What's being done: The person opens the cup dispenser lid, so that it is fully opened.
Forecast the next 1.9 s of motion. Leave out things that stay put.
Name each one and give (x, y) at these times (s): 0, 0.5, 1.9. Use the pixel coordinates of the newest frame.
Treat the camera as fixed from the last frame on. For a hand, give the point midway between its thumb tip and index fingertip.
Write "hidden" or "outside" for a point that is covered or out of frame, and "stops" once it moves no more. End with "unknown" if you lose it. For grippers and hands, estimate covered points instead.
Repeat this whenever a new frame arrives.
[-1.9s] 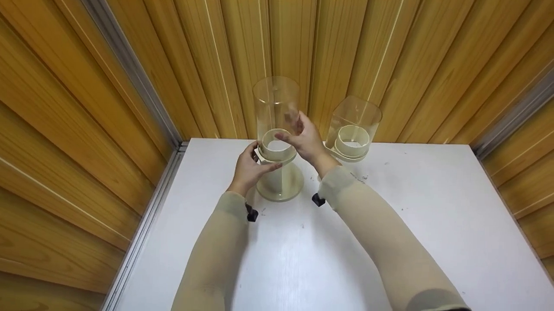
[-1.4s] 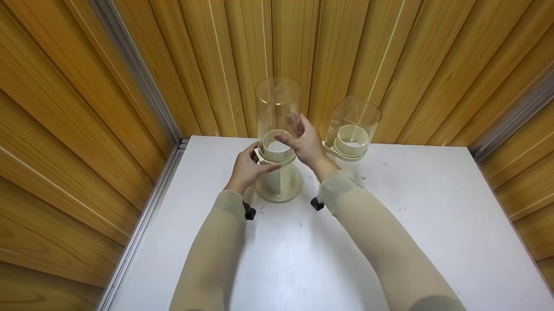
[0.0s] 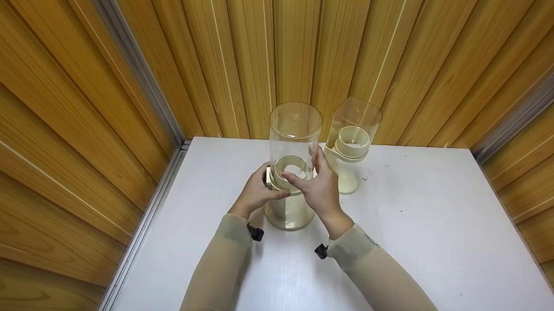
cream cup dispenser with round base: (290, 195) (293, 206) (295, 208)
clear cylindrical dispenser lid: (294, 146) (299, 156) (299, 161)
left hand: (290, 180) (294, 190) (294, 193)
right hand: (305, 161) (308, 173) (309, 148)

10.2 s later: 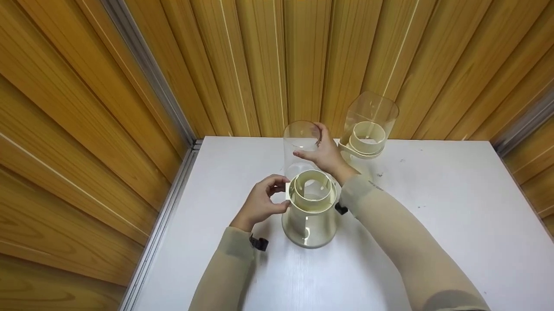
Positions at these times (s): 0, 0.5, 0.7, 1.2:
left hand: (295, 196) (295, 195) (294, 195) (290, 182)
right hand: (308, 140) (308, 140) (309, 140) (322, 138)

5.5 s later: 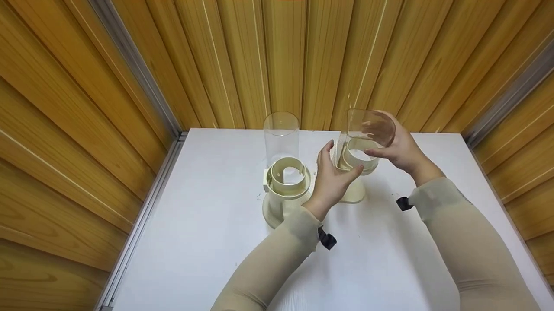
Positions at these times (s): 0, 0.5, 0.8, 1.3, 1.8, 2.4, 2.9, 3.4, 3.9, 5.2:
cream cup dispenser with square base: (353, 171) (358, 180) (360, 184) (360, 186) stops
clear squarish dispenser lid: (365, 140) (371, 150) (376, 156) (375, 157) (376, 156) (377, 157) (379, 159) (379, 158) (381, 160) (386, 153)
left hand: (352, 155) (356, 169) (362, 173) (365, 178) stops
right hand: (372, 135) (379, 146) (384, 152) (382, 152) (383, 153) (384, 155) (387, 156) (388, 154) (389, 156) (396, 142)

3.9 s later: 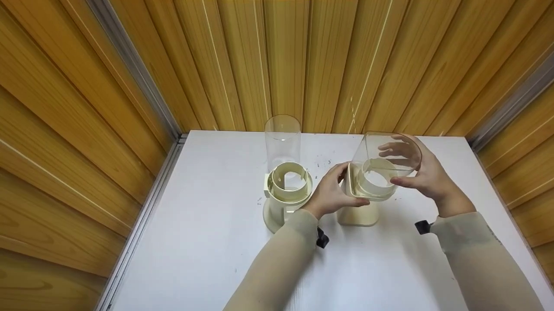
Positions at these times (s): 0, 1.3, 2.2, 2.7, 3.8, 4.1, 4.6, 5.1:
clear squarish dispenser lid: (385, 165) (391, 158) (426, 132) (431, 131) (451, 148) (451, 153) (448, 159) (448, 166)
right hand: (394, 161) (401, 147) (440, 127) (446, 124) (465, 141) (468, 144) (466, 148) (463, 158)

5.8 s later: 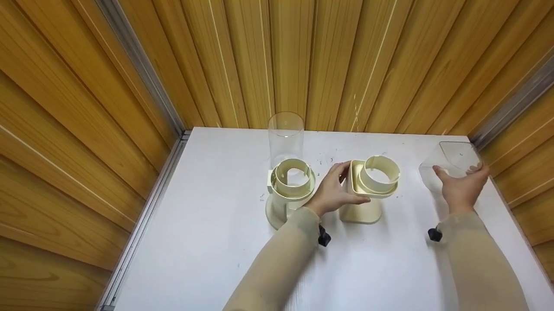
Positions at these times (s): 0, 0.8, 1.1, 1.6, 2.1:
left hand: (368, 184) (368, 184) (368, 183) (367, 177) (350, 146)
right hand: (462, 165) (461, 171) (460, 172) (472, 161) (485, 139)

